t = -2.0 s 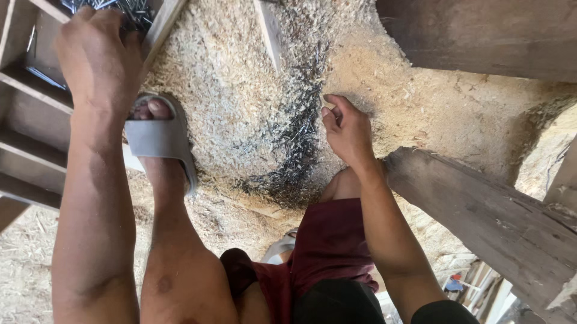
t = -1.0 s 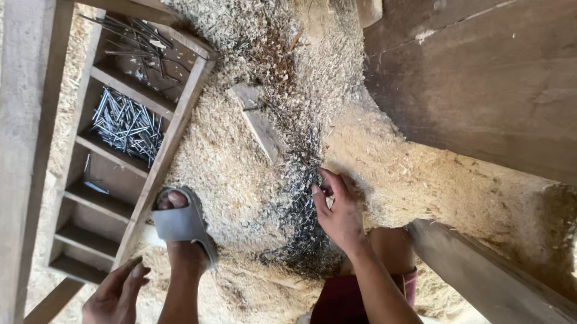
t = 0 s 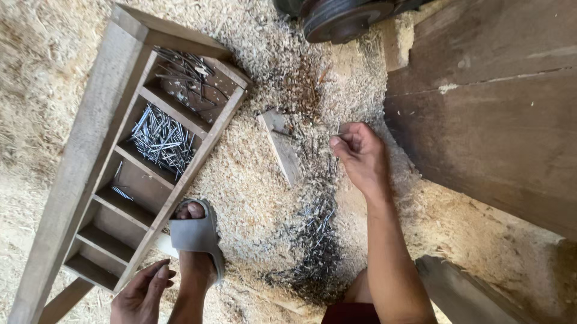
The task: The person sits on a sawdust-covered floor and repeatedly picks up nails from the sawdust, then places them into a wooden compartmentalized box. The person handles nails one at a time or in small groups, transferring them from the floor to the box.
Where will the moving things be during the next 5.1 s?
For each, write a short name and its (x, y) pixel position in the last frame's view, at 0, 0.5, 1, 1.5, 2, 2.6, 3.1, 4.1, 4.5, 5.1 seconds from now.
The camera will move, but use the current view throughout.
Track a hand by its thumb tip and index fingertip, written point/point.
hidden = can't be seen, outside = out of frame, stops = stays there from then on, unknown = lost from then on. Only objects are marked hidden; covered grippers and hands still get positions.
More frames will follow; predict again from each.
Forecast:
small bunch of steel nails: hidden hidden hidden hidden hidden hidden (333, 131) (348, 150) (355, 154) (341, 173)
left hand: (163, 271)/(165, 262) (182, 253)/(183, 243) (186, 258)/(188, 248) (186, 257)/(189, 245) (192, 258)/(196, 248) (193, 244)/(194, 231) (247, 223)/(251, 211) (304, 156)/(320, 141) (312, 160)/(318, 154) (329, 188)/(325, 182)
right hand: (335, 142)/(339, 132) (320, 157)/(320, 152) (305, 177)/(317, 160) (318, 179)/(329, 156) (334, 146)/(329, 144) (336, 153)/(342, 150) (324, 133)/(330, 136) (341, 160)/(345, 158) (349, 158)/(355, 152) (352, 172)/(350, 169)

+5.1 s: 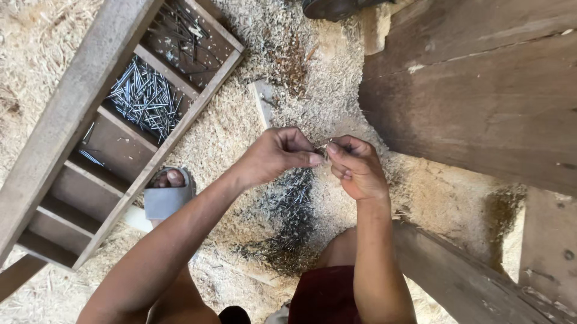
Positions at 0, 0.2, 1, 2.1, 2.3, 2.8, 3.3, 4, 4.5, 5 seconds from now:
wooden compartment box with handle: (113, 144) (113, 144) (113, 144) (62, 170) (75, 165) (69, 167) stops
small bunch of steel nails: hidden hidden hidden hidden hidden (332, 143) (334, 157) (317, 152) (321, 164) hidden
left hand: (314, 160)/(310, 156) (312, 160)/(311, 144) (170, 168)/(144, 154) (225, 167)/(210, 157) (235, 165)/(223, 154) (148, 152)/(133, 135) (329, 172)/(331, 172) (308, 161)/(314, 167) (311, 166)/(320, 176) (181, 151)/(187, 149)
right hand: (333, 149)/(331, 147) (328, 143)/(326, 143) (223, 126)/(214, 146) (324, 140)/(325, 134) (311, 154)/(318, 134) (326, 148)/(327, 146) (343, 158)/(339, 151) (343, 145)/(325, 145) (330, 168)/(324, 160) (323, 148)/(325, 137)

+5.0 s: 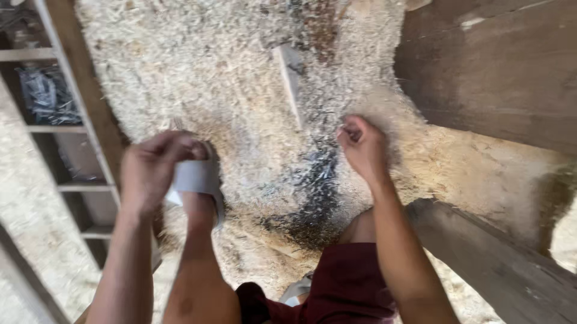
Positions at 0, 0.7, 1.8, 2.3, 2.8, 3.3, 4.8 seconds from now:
few steel nails: hidden hidden (337, 152) (345, 139) (343, 170) (335, 153) (326, 100)
left hand: (185, 142)/(192, 139) (55, 146)/(64, 147) (305, 143)/(311, 140) (321, 142)/(320, 141) (296, 158)/(297, 157) (307, 175)/(308, 171) (273, 86)/(281, 74)
right hand: (337, 132)/(340, 120) (316, 126)/(319, 121) (335, 161)/(340, 157) (341, 142)/(336, 142) (339, 169)/(338, 167) (337, 159)/(331, 156) (314, 101)/(316, 93)

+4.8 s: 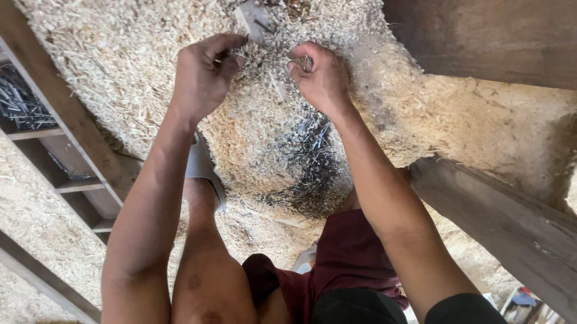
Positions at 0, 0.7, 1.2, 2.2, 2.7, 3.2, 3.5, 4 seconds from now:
wooden compartment box with handle: (63, 157) (63, 157) (63, 157) (63, 157) (63, 157) (63, 157) (67, 179) (100, 250)
few steel nails: (305, 63) (281, 17) (286, 70) (160, 127) (106, 152) (37, 121) hidden hidden
long rusty nail: (264, 26) (270, 44) (276, 60) hidden hidden hidden hidden hidden
left hand: (239, 57)/(245, 41) (182, 65)/(182, 38) (182, 82)/(160, 40) (137, 147)/(136, 142) (84, 157)/(89, 149) (22, 212)/outside outside outside
right hand: (292, 67)/(293, 57) (258, 23)/(260, 23) (280, 57)/(261, 41) unknown

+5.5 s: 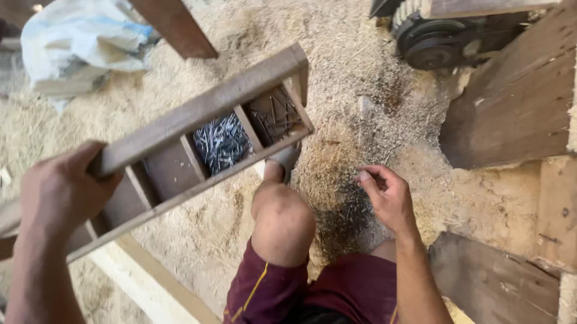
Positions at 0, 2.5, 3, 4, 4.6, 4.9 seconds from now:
wooden compartment box with handle: (167, 167) (185, 160) stops
left hand: (112, 169)/(101, 160) (215, 135)/(213, 134) (206, 153)/(210, 154) (218, 131)/(213, 135) (204, 151)/(202, 157) (214, 141)/(210, 141)
right hand: (362, 171)/(359, 166) (303, 173)/(301, 172) stops

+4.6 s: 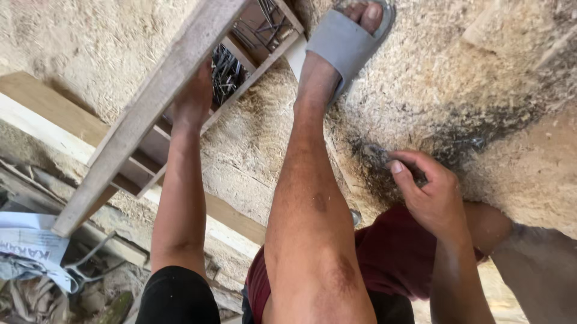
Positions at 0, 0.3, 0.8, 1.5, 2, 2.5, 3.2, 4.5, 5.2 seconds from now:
left hand: (210, 49)/(207, 56) (227, 33)/(218, 27) outside outside outside outside (224, 66)/(223, 61) (234, 47)/(226, 30) (272, 59)/outside

